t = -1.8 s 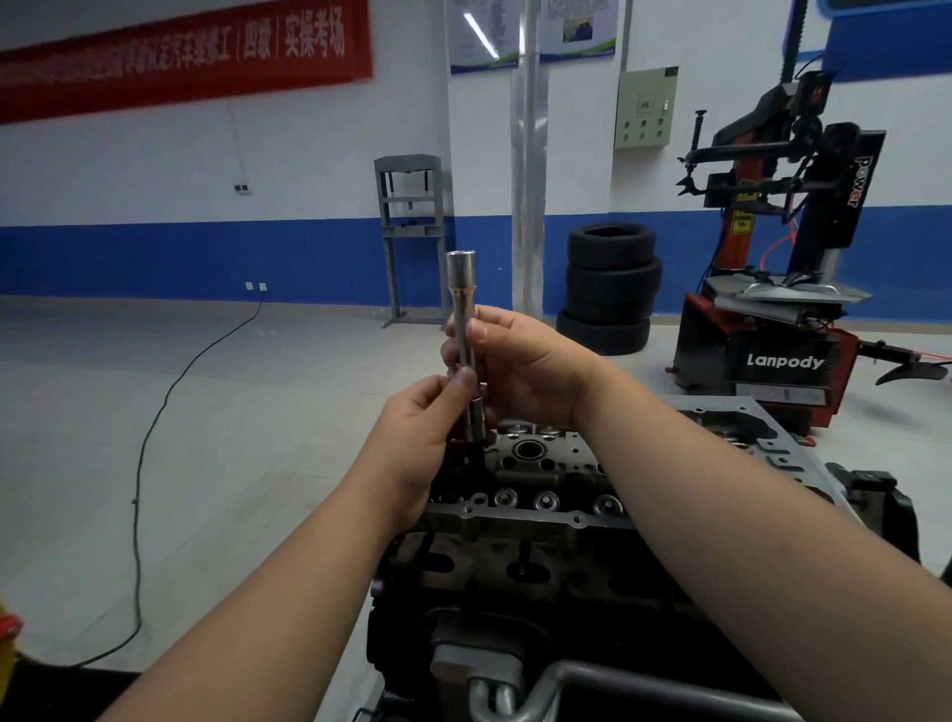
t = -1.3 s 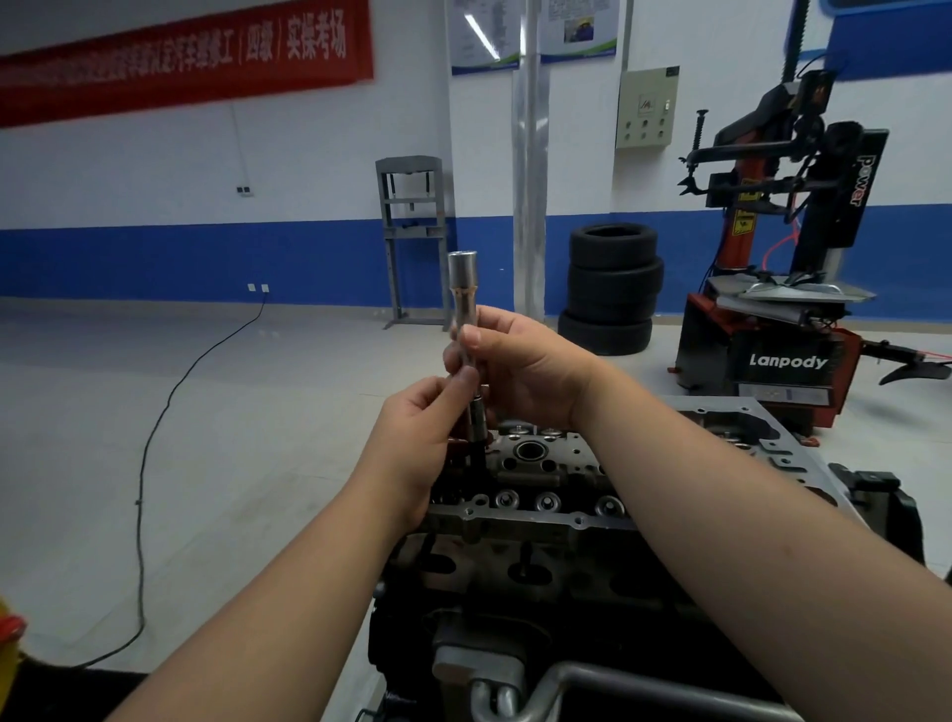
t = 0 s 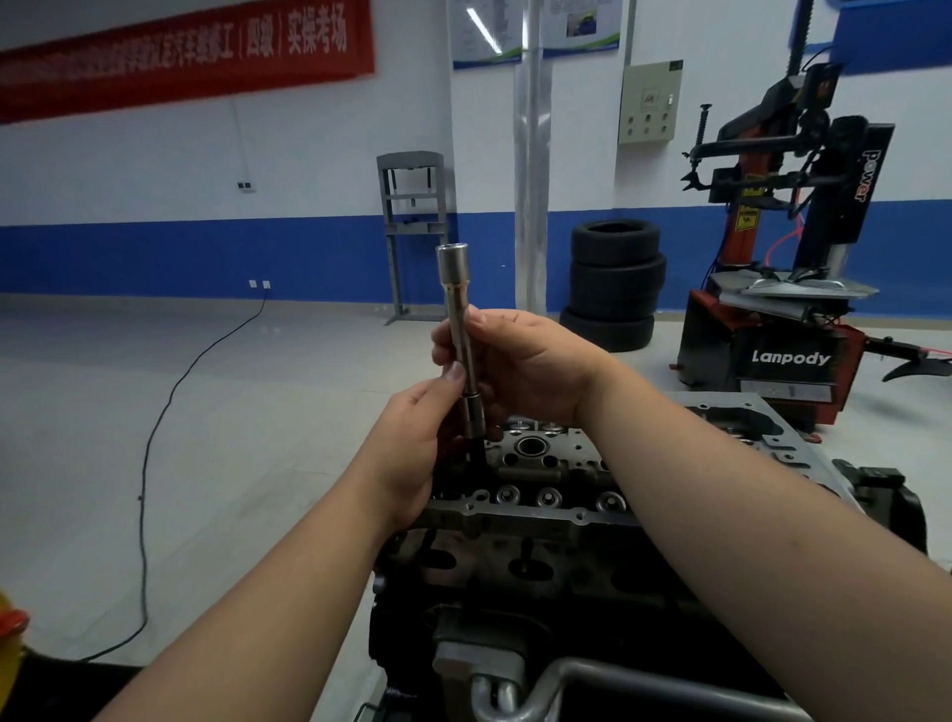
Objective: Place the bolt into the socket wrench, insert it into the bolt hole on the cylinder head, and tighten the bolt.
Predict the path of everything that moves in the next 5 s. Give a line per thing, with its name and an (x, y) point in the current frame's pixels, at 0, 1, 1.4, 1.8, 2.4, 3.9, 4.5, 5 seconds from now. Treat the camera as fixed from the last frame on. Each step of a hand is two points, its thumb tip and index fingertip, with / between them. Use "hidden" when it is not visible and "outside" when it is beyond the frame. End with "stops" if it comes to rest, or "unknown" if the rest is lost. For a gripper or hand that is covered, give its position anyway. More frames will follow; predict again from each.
left hand: (462, 358)/(496, 391) (458, 362)/(492, 392) (474, 366)/(492, 376) (483, 374)/(500, 389) (477, 367)/(490, 382) (475, 367)/(487, 380) (472, 370)/(490, 380) (481, 369)/(502, 372)
right hand: (459, 316)/(436, 344) (457, 314)/(436, 340) (452, 320)/(444, 342) (456, 318)/(451, 336) stops

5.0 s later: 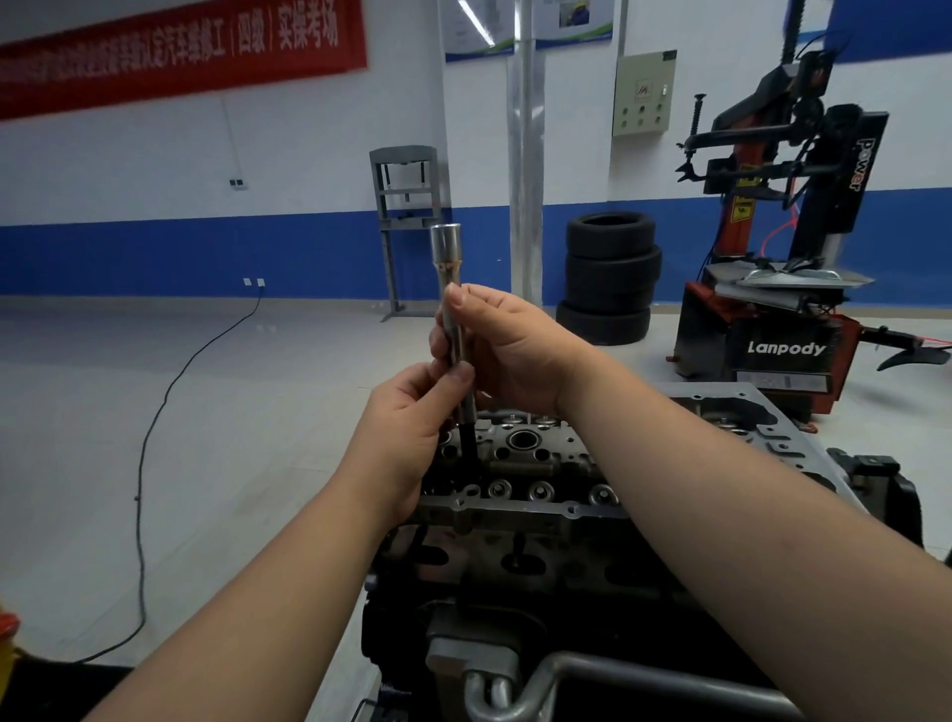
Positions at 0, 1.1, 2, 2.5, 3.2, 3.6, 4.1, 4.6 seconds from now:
right hand: (439, 296)/(442, 327) (442, 297)/(439, 327) (442, 294)/(434, 320) (446, 286)/(427, 319) (440, 299)/(438, 322) (445, 289)/(423, 316) (446, 286)/(416, 314) (444, 288)/(414, 318)

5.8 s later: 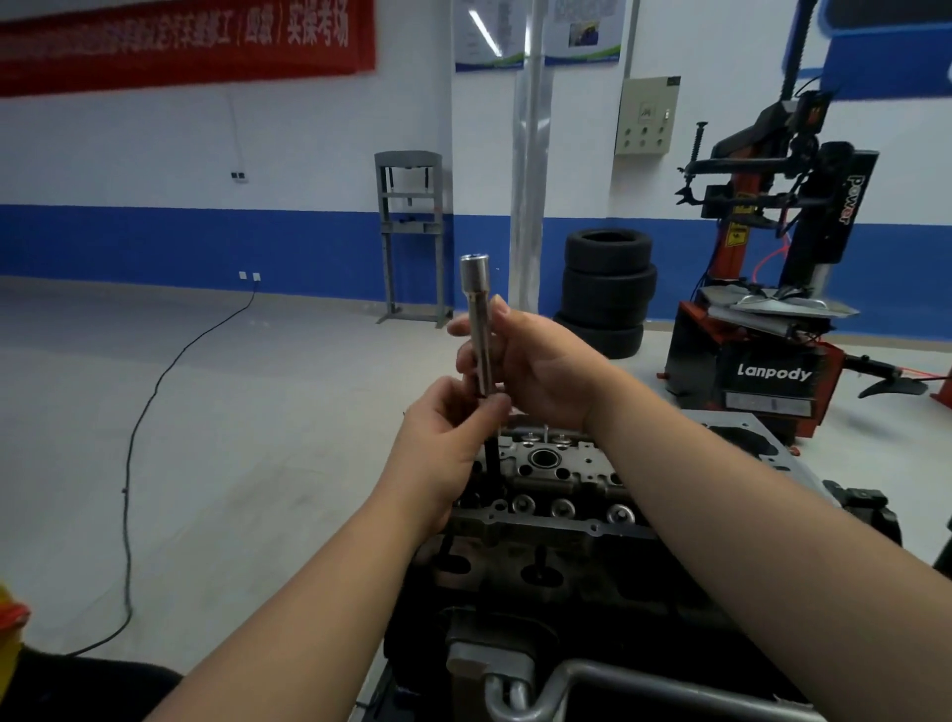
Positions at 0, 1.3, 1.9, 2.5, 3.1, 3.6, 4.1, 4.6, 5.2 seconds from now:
left hand: (508, 392)/(504, 394) (496, 388)/(495, 405) (498, 392)/(511, 378) (518, 399)/(523, 420) (490, 387)/(521, 380) (486, 385)/(509, 383) (484, 387)/(512, 394) (484, 386)/(514, 391) (501, 390)/(515, 381)
right hand: (484, 300)/(449, 335) (470, 241)/(455, 288) (479, 328)/(462, 347) (478, 347)/(475, 351) (482, 353)/(454, 362) (477, 349)/(451, 365) (478, 349)/(453, 366) (477, 355)/(447, 362) (474, 361)/(461, 368)

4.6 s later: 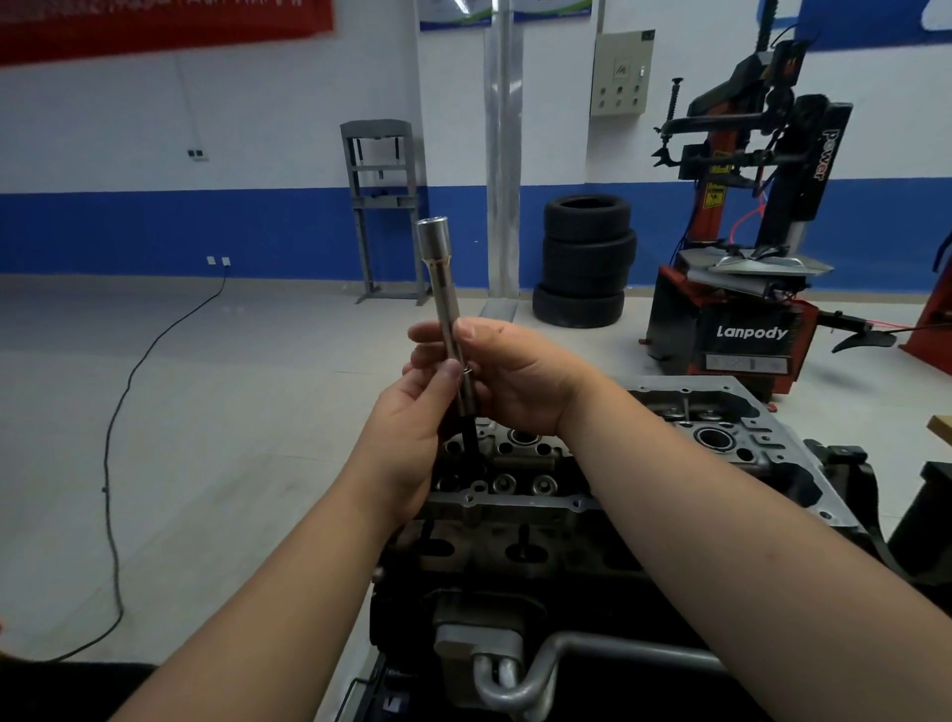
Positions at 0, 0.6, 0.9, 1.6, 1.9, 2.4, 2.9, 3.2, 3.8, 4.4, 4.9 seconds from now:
left hand: (456, 364)/(488, 368) (473, 368)/(488, 357) stops
right hand: (446, 332)/(415, 340) (443, 339)/(430, 346) (445, 324)/(422, 351) (449, 315)/(421, 342) (444, 320)/(428, 351) (444, 321)/(426, 351) (447, 316)/(429, 351) (445, 320)/(427, 343) (443, 321)/(431, 349) (445, 314)/(429, 352) (448, 311)/(428, 351)

